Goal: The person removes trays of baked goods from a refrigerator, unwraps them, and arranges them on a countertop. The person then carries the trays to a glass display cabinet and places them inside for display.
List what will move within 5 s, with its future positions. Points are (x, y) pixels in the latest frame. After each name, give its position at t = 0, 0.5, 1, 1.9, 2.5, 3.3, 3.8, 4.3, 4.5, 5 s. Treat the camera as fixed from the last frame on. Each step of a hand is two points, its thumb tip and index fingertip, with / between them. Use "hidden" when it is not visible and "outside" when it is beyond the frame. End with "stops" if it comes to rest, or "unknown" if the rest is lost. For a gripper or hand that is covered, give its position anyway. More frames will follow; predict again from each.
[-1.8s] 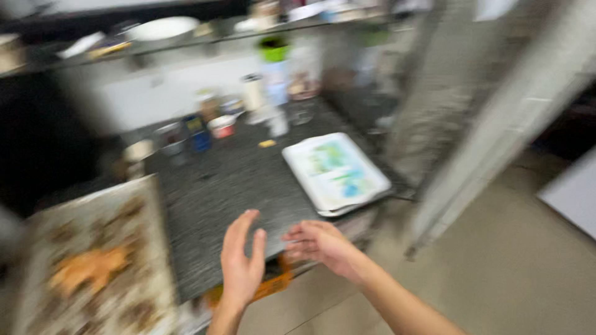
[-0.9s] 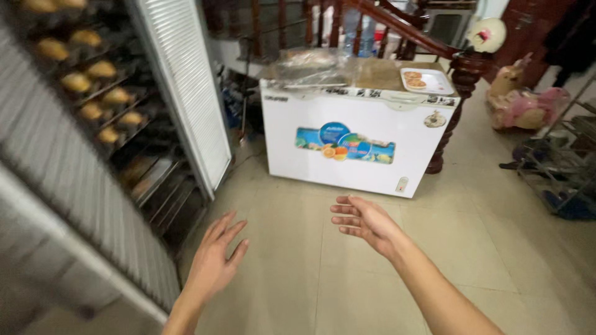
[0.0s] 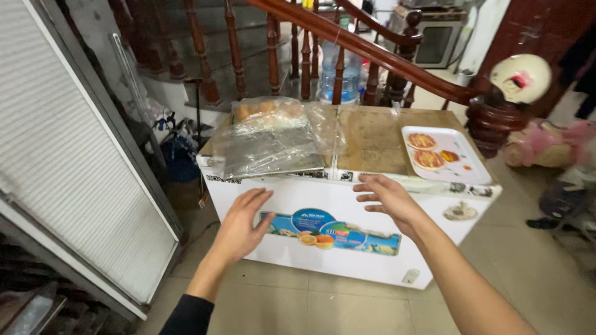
clear plastic bag: (277, 146) (277, 146) (283, 149) (348, 110) (361, 109) (360, 123) (360, 116) stops
metal baking sheet: (272, 147) (272, 147) (272, 147) (272, 147) (272, 147) (272, 147) (275, 146) (254, 133) stops
left hand: (272, 215)/(269, 192) (276, 122)/(270, 106) (304, 152)/(298, 138) (342, 114)/(338, 98) (341, 129)/(325, 139) (312, 121)/(304, 116) (224, 159)/(219, 157) (267, 138)/(269, 142) (272, 131)/(271, 132) (260, 118)/(261, 121)
right hand: (368, 180)/(360, 181) (327, 126)/(325, 124) (325, 127)/(323, 122) (387, 88)/(384, 91) (396, 120)/(399, 124) (347, 138)/(349, 136) (302, 127)/(308, 127) (302, 126)/(304, 131) (310, 121)/(309, 125) (314, 117)/(310, 121)

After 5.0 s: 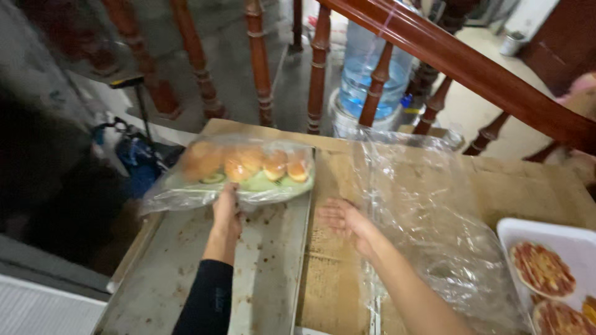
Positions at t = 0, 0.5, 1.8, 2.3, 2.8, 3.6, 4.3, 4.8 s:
green-rimmed tray of bread rolls: (244, 170) (252, 188) (292, 191) (344, 192) (393, 205) (504, 205) (528, 195) outside
clear plastic bag: (233, 175) (243, 199) (286, 196) (286, 192) (295, 172) (272, 214) (276, 203) (423, 170)
left hand: (234, 186)/(237, 189) (231, 228)/(239, 215) (201, 210)/(213, 200) (177, 217)/(196, 211) (253, 203)/(248, 203) (287, 213)/(272, 203) (298, 212)/(292, 203) (455, 234)/(463, 217)
right hand: (335, 202)/(326, 201) (332, 181)/(311, 188) (370, 179)/(342, 181) (438, 189)/(405, 187) (488, 202)/(447, 196) outside/(567, 207) outside/(585, 206) outside

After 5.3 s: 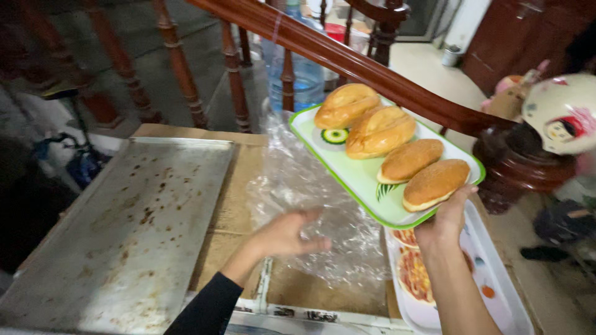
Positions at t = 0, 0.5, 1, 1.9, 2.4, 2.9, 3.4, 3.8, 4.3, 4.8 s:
green-rimmed tray of bread rolls: (385, 156) (231, 168) (238, 137) (447, 134) (399, 155) (385, 162) stops
clear plastic bag: (326, 237) (326, 237) (326, 237) (326, 237) (293, 212) (315, 212) stops
clear plastic bag: (312, 200) (312, 200) (312, 200) (312, 200) (301, 185) (306, 181) stops
left hand: (326, 245)/(319, 207) (192, 193)/(196, 187) (196, 150)/(201, 145) (422, 186)/(409, 178) (355, 210)/(339, 192) (378, 186)/(365, 166) outside unknown
right hand: (474, 187)/(442, 168) (310, 154)/(283, 162) (354, 147)/(332, 148) (511, 169)/(490, 165) (450, 169)/(438, 170) (454, 162)/(457, 162) (231, 286)/(197, 334) outside outside outside

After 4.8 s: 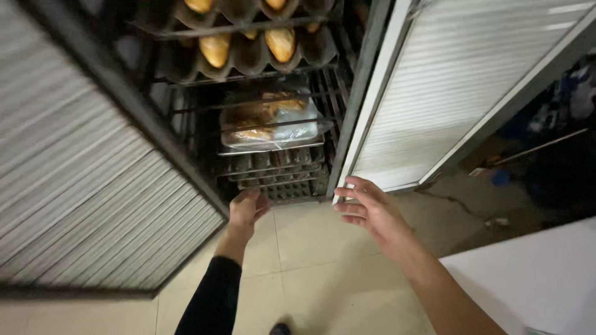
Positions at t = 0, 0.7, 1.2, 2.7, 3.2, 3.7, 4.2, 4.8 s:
stained metal baking sheet: (272, 126) (271, 131) (273, 169) outside outside outside outside outside
white tray of crab-shaped breads: (270, 121) (270, 127) (273, 196) hidden hidden outside outside outside
clear plastic bag: (272, 118) (274, 125) (276, 193) hidden hidden outside outside outside
plastic-wrapped tray of turtle-shaped buns: hidden (264, 86) (267, 121) outside outside outside outside outside
left hand: (258, 191)/(262, 195) (260, 155)/(260, 153) (262, 239)/(258, 236) outside outside outside outside outside
right hand: (355, 188)/(346, 180) (332, 175)/(329, 171) (343, 206)/(342, 209) outside unknown

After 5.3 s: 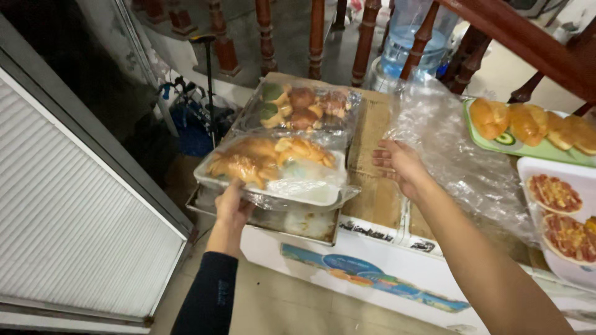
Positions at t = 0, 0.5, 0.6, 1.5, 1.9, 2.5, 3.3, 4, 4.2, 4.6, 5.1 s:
white tray of crab-shaped breads: (273, 170) (321, 122) (383, 109) (526, 87) (540, 98) (526, 87) (543, 76) (533, 84) (532, 86) (465, 102) (439, 118)
clear plastic bag: (277, 172) (318, 116) (378, 102) (511, 97) (516, 99) (510, 95) (504, 99) (511, 103) (493, 113) (434, 123) (414, 144)
left hand: (240, 180)/(243, 182) (305, 155)/(302, 155) (369, 154)/(369, 150) (443, 124)/(427, 110) (408, 114)/(405, 114) (460, 113)/(465, 121) (427, 126)/(436, 131) (476, 122)/(465, 103) (457, 116)/(448, 116) (420, 134)/(411, 130) (415, 147)/(397, 151)
right hand: (386, 144)/(380, 144) (490, 136)/(438, 136) (483, 133)/(429, 135) outside/(583, 92) outside outside/(576, 82) outside/(587, 74) outside/(575, 84) outside/(562, 77) (523, 75)/(493, 79) (471, 108)/(452, 116)

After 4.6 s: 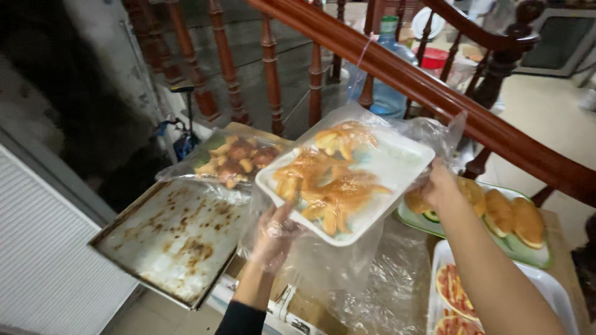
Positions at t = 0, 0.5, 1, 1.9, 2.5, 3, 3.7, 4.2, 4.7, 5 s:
white tray of crab-shaped breads: (345, 177) (319, 190) (317, 215) (329, 275) (309, 291) (317, 276) outside outside hidden hidden
clear plastic bag: (345, 191) (317, 210) (315, 219) (323, 252) (327, 272) (365, 179) (334, 205) (334, 205) hidden hidden
left hand: (287, 205)/(292, 199) (278, 219)/(277, 218) (273, 258)/(272, 249) (312, 322)/(305, 301) (233, 319)/(241, 321) (236, 328)/(244, 314) outside outside unknown
right hand: (436, 151)/(415, 150) (377, 180)/(365, 184) (406, 159)/(394, 162) (357, 264)/(356, 227) (429, 208)/(434, 238) (427, 151)/(428, 150) (338, 251)/(344, 240) outside unknown

